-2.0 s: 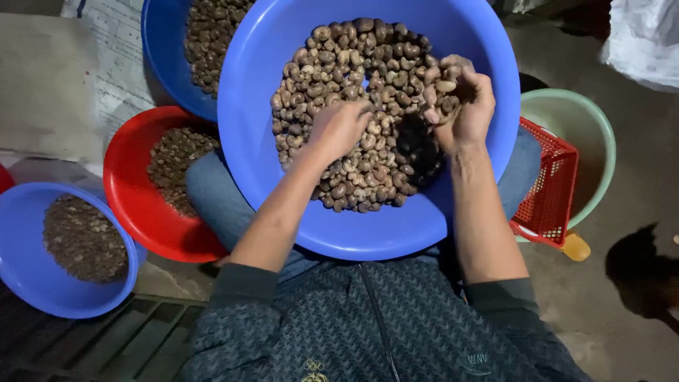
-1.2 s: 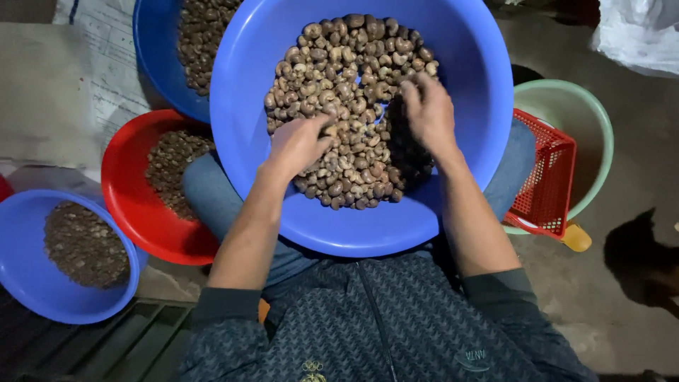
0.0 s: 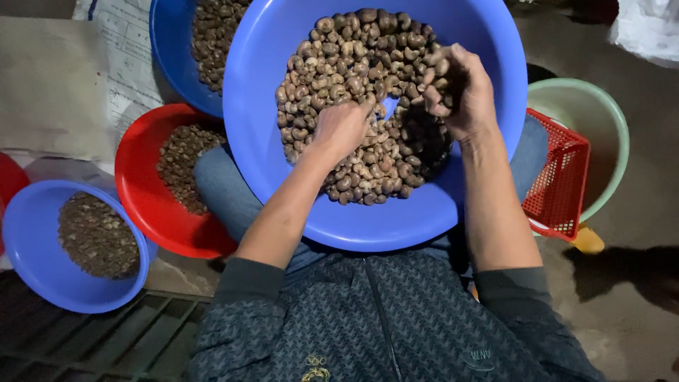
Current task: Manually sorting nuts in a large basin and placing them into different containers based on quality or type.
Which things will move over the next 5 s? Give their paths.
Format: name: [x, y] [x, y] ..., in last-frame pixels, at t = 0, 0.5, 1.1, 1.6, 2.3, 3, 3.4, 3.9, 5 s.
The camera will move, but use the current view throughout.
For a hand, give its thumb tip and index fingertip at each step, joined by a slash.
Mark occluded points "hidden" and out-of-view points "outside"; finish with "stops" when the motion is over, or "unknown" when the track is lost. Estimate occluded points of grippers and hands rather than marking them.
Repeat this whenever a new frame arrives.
handful of brown cashew nuts: [443, 80] hidden hidden hidden hidden [385, 116] [593, 151] hidden hidden
left hand: [356, 118]/[369, 97] [370, 119]/[370, 119] [278, 70]/[302, 79] [324, 127]/[321, 115] [342, 120]/[333, 103] [344, 99]/[340, 73] [323, 104]/[330, 87] [340, 123]/[318, 90] [303, 88]/[307, 74]
right hand: [456, 48]/[438, 62] [420, 85]/[423, 78] [400, 112]/[398, 112] [347, 132]/[346, 118] [366, 99]/[361, 112] [401, 76]/[376, 100] [634, 129]/[610, 147] [537, 175]/[554, 178] [345, 178]/[330, 152]

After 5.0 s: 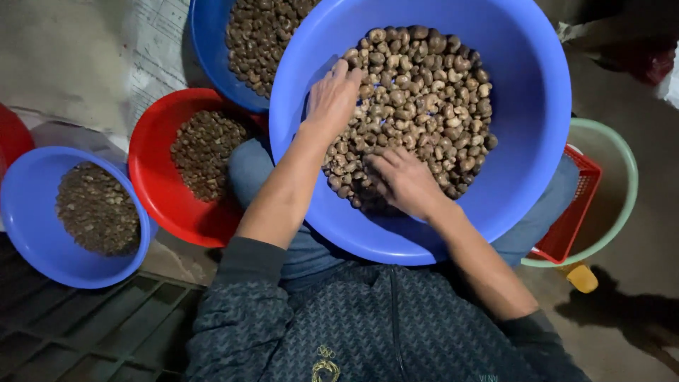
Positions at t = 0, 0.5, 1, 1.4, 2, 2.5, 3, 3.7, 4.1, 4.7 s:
left hand: [349, 88]/[355, 76] [345, 99]/[354, 91] [331, 98]/[342, 83] [331, 116]/[335, 110] [354, 112]/[362, 123] [352, 131]/[343, 119] [330, 87]/[348, 82] [326, 72]/[342, 69] [350, 102]/[360, 96] [367, 137]/[362, 120]
right hand: [380, 182]/[370, 155] [361, 194]/[360, 154] [365, 180]/[357, 141] [354, 198]/[355, 160] [364, 200]/[363, 166] [364, 198]/[363, 167] [364, 189]/[366, 160] [322, 159]/[321, 149] [404, 139]/[401, 127] [444, 125]/[430, 113]

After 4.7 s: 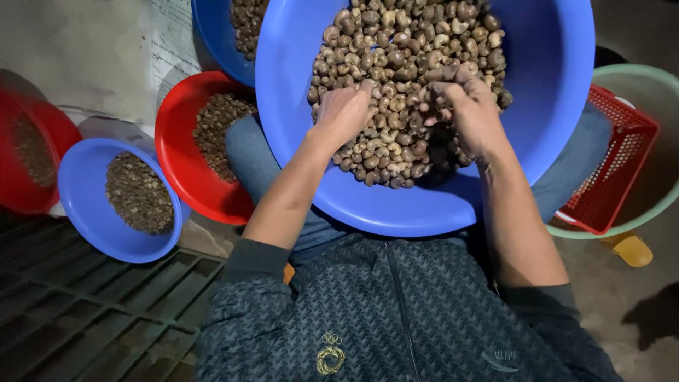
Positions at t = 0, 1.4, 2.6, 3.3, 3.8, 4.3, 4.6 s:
left hand: [368, 109]/[361, 92] [352, 99]/[348, 96] [370, 107]/[366, 106] [370, 107]/[370, 109] [377, 135]/[385, 118] [383, 101]/[380, 97] [364, 83]/[366, 93]
right hand: [443, 89]/[428, 77] [378, 140]/[376, 126] [390, 162]/[390, 145] [390, 168]/[392, 149] [446, 105]/[426, 88] [395, 157]/[399, 139] [395, 162]/[402, 145]

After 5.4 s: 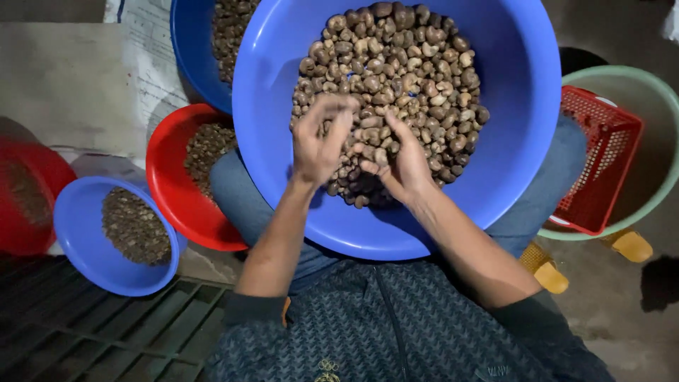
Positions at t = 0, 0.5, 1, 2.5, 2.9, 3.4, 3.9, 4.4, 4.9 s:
handful of brown cashew nuts: [372, 146] [389, 138] [443, 127] hidden hidden [564, 132] stops
handful of brown cashew nuts: hidden hidden hidden hidden hidden [408, 105] [428, 106] [429, 104] hidden
small handful of cashew nuts: hidden hidden hidden hidden hidden hidden [304, 91] [310, 84] [316, 77]
left hand: [347, 108]/[357, 101] [376, 82]/[386, 56] [337, 131]/[341, 123] [314, 107]/[312, 87] [306, 107]/[314, 92] [327, 106]/[333, 95] [308, 72]/[309, 71] [327, 89]/[328, 67] [313, 61]/[325, 56]
right hand: [388, 108]/[370, 124] [407, 108]/[386, 111] [466, 93]/[440, 100] [425, 117]/[424, 90] [394, 121]/[401, 107] [410, 89]/[400, 98] [435, 72]/[421, 89] [442, 65]/[423, 85] [382, 100]/[377, 88]

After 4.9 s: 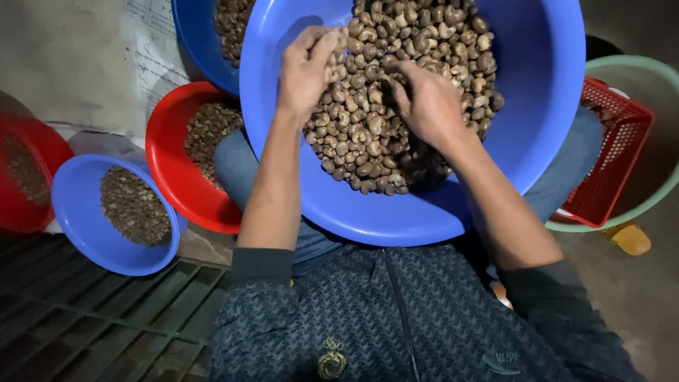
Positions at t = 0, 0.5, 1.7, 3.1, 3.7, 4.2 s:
small handful of cashew nuts: [334, 55] [316, 56] [324, 76] hidden [337, 73] [319, 67]
left hand: [333, 38]/[345, 33] [311, 42]/[318, 32] [315, 63]/[334, 58] [356, 68]/[356, 63] [352, 43]/[360, 38] [322, 33]/[333, 47]
right hand: [400, 81]/[395, 69] [393, 94]/[394, 67] [378, 127]/[369, 115] [470, 37]/[457, 60] [406, 89]/[418, 78] [401, 73]/[398, 56]

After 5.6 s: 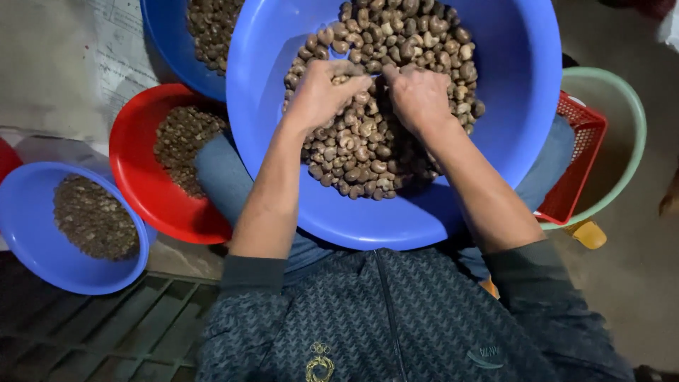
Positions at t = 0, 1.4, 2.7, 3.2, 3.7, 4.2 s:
handful of brown cashew nuts: hidden [499, 66] [442, 100] [623, 161] [552, 179] hidden
left hand: [367, 84]/[361, 76] [383, 70]/[380, 56] [385, 73]/[381, 55] [405, 69]/[400, 30] [352, 106]/[347, 72] [349, 99]/[344, 84]
right hand: [398, 80]/[394, 73] [543, 26]/[512, 49] [466, 55]/[431, 70] [678, 144]/[646, 140] [577, 164]/[568, 163] [637, 138]/[671, 130]

